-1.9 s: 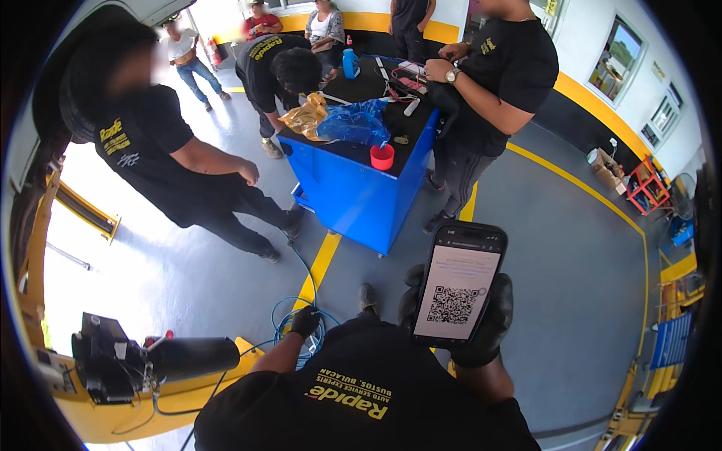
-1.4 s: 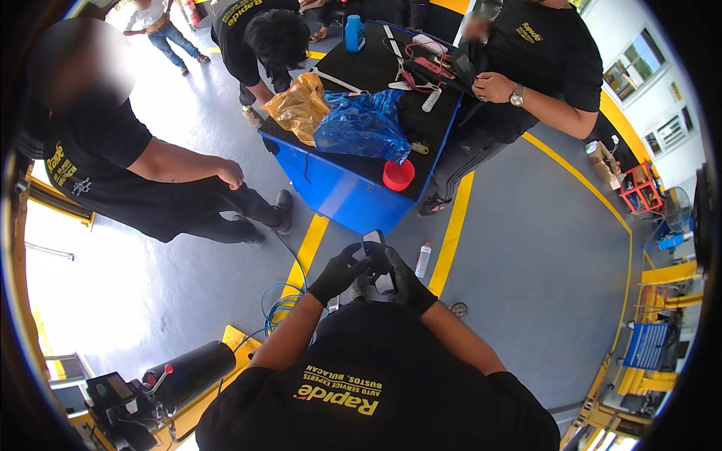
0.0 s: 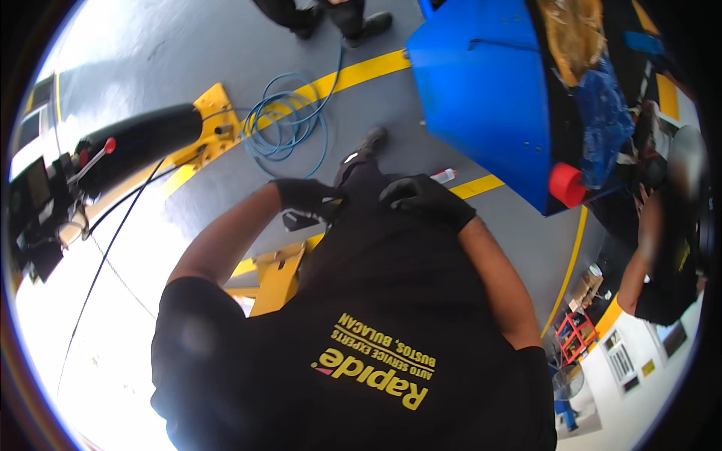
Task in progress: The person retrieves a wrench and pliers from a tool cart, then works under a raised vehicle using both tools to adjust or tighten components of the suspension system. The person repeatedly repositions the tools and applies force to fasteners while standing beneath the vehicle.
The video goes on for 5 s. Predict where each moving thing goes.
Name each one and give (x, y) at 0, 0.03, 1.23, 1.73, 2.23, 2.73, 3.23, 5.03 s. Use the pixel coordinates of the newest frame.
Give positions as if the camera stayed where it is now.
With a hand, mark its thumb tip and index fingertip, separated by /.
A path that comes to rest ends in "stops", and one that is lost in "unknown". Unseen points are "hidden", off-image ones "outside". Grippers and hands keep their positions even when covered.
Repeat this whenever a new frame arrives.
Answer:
silver offset box wrench: hidden hidden hidden hidden hidden (541, 305) (515, 302) (360, 402)
left hand: (328, 223)/(343, 196) (331, 221)/(346, 193) (339, 165)/(337, 169) (348, 142)/(344, 137) (546, 282)/(550, 279) (547, 230)/(546, 221) (562, 250)/(560, 245) unknown
right hand: (393, 211)/(380, 205) (395, 209)/(381, 202) (452, 237)/(448, 240) (435, 248)/(429, 247) (510, 262)/(527, 258) (536, 311)/(535, 305) (514, 302)/(510, 299) (363, 402)/(362, 400)

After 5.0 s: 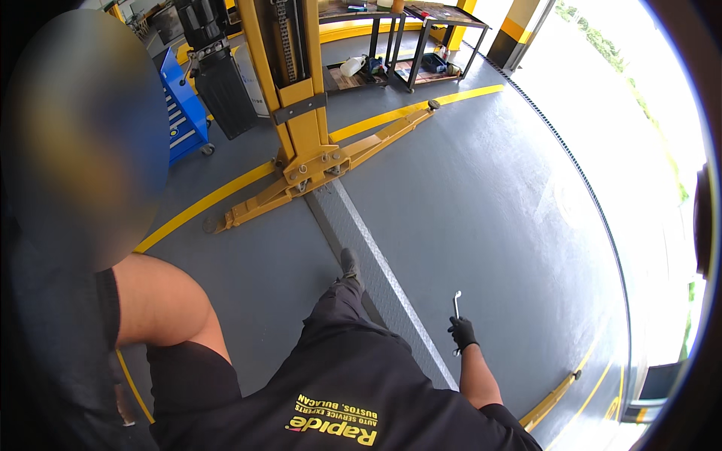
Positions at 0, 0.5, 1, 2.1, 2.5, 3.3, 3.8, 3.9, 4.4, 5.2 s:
silver offset box wrench: (457, 319) (453, 220) (465, 123) (434, 82) (420, 56) (393, 90) (444, 232) (440, 264) outside outside
red rag: hidden (320, 8) (320, 8) (300, 8) (326, 16) (408, 72) (510, 288) (506, 334) hidden hidden
right hand: (450, 318)/(450, 322) (451, 225)/(447, 225) (461, 124)/(461, 126) (433, 83)/(433, 86) (418, 57)/(420, 60) (412, 93)/(409, 98) (450, 232)/(447, 233) (447, 266)/(444, 266) (433, 449)/(430, 445) outside

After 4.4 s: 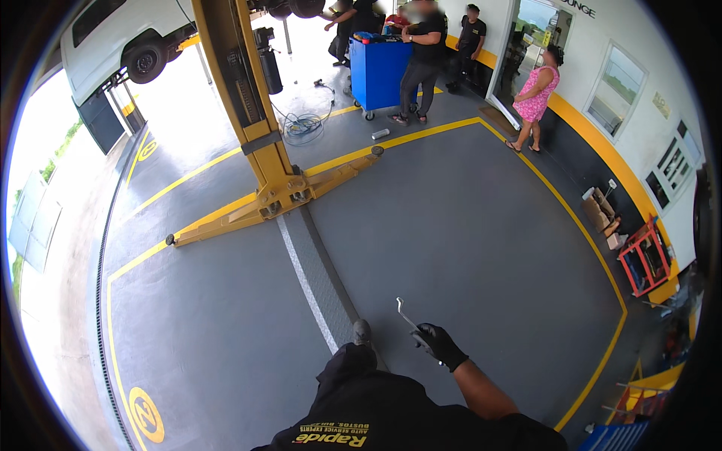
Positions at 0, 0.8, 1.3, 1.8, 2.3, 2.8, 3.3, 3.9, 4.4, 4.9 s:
silver offset box wrench: (415, 327) (433, 132) (405, 82) (393, 66) (390, 49) (394, 43) (389, 38) (376, 34) stops
red rag: hidden hidden hidden (349, 70) (322, 92) (313, 84) (311, 82) (340, 58) hidden hidden
left hand: (298, 397)/(295, 404) (358, 140)/(362, 131) (359, 152)/(359, 160) (349, 62)/(349, 69) (322, 88)/(322, 92) (314, 80)/(314, 84) (314, 81)/(318, 80) (341, 54)/(341, 57) (372, 60)/(375, 61) (369, 69)/(372, 71)
right hand: (413, 334)/(411, 334) (433, 129)/(429, 135) (405, 81)/(403, 84) (392, 65)/(391, 67) (386, 49)/(388, 51) (392, 43)/(393, 45) (387, 38)/(389, 39) (375, 33)/(377, 34) (380, 31)/(382, 33) (373, 32)/(375, 33)

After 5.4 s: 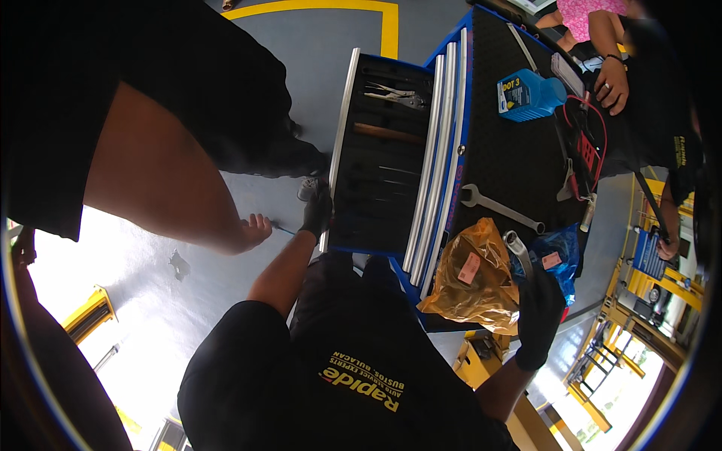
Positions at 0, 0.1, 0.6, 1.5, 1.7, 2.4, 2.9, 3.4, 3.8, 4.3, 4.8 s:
silver offset box wrench: (525, 262) (524, 251) (502, 212) (504, 195) (533, 193) (306, 383) (265, 391) (223, 397) (193, 383) (166, 391) (129, 377)
red rag: hidden hidden hidden hidden hidden (273, 372) (251, 393) (239, 404) (196, 394) (166, 400) (130, 389)
silver locking pliers: (395, 96) (395, 96) (376, 92) (320, 188) (333, 199) (282, 381) (267, 390) (232, 395) (195, 386) (164, 391) (129, 379)
blue tool cart drawer with silver handle: (381, 156) (376, 154) (365, 153) (370, 157) (383, 155) (413, 170) stops
left hand: (332, 189)/(324, 181) (330, 169)/(322, 153) (374, 94)/(365, 85) (330, 184)/(322, 168) (351, 190)/(345, 174) (296, 376)/(285, 368) (278, 390)/(276, 389) (239, 403)/(240, 401) (199, 397)/(197, 394) (168, 403)/(167, 401) (131, 391)/(129, 387)
right hand: (526, 283)/(535, 271) (523, 271)/(531, 259) (508, 232)/(513, 213) (510, 219)/(517, 202) (531, 227)/(541, 208) (321, 389)/(301, 379) (267, 389)/(273, 385) (229, 396)/(233, 395) (198, 389)/(200, 384) (168, 396)/(171, 392) (133, 383)/(134, 383)

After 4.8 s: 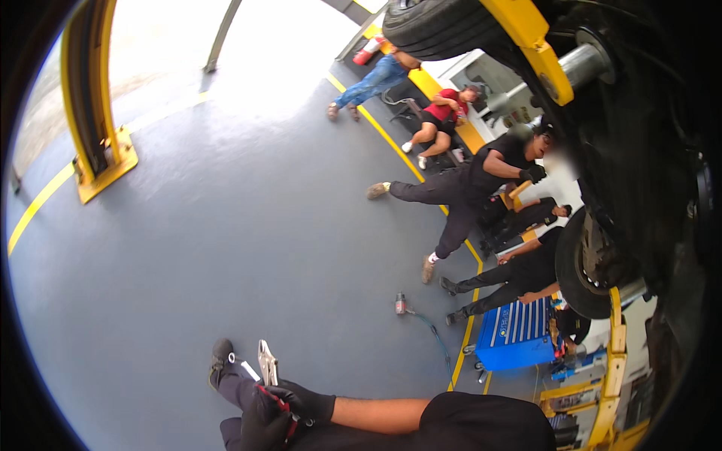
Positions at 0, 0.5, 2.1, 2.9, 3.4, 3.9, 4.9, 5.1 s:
silver offset box wrench: (252, 372) (274, 274) (443, 297) (402, 323) (453, 286) (481, 225) outside outside
red rag: (280, 408) (251, 283) (375, 200) (655, 147) (343, 251) (352, 144) (329, 81) (325, 79)
silver locking pliers: (272, 378) (281, 283) (495, 250) (405, 309) (454, 259) (374, 132) (355, 65) (350, 62)
left hand: (288, 415)/(283, 398) (248, 305)/(252, 292) (371, 205)/(394, 226) (670, 117)/(672, 131) (373, 257)/(421, 250) (324, 150)/(381, 145) (304, 85)/(362, 73) (303, 82)/(358, 72)
right hand: (265, 395)/(255, 397) (254, 281)/(255, 269) (431, 237)/(477, 225) (401, 318)/(417, 297) (411, 263)/(446, 252) (452, 118)/(469, 117) outside outside

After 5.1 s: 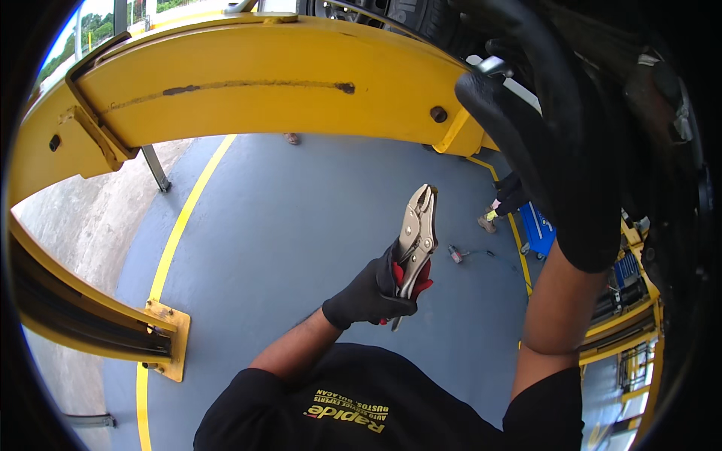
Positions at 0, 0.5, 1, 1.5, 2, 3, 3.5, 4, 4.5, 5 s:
silver offset box wrench: (361, 11) hidden hidden hidden hidden (409, 26) stops
red rag: (414, 282) (434, 306) (447, 321) hidden hidden (471, 347) (456, 330) (543, 262) (649, 219) (645, 214)
silver locking pliers: (414, 248) (484, 307) (450, 384) (398, 410) (412, 411) (506, 329) (508, 312) (527, 311) (539, 299) (592, 250)
left hand: (415, 308)/(418, 244) (462, 328)/(469, 298) (453, 320)/(472, 305) (384, 383)/(380, 383) (397, 401)/(393, 397) (483, 342)/(485, 333) (484, 322)/(481, 306) (564, 243)/(575, 218) (652, 183)/(657, 163) (660, 175)/(662, 164)
right hand: (484, 113)/(473, 47) (473, 300)/(465, 281) (446, 376)/(446, 369) (392, 404)/(389, 400) (408, 407)/(401, 402) (497, 336)/(499, 314) (499, 326)/(505, 292) (514, 328)/(529, 294) (514, 325)/(540, 281) (569, 271)/(583, 229)

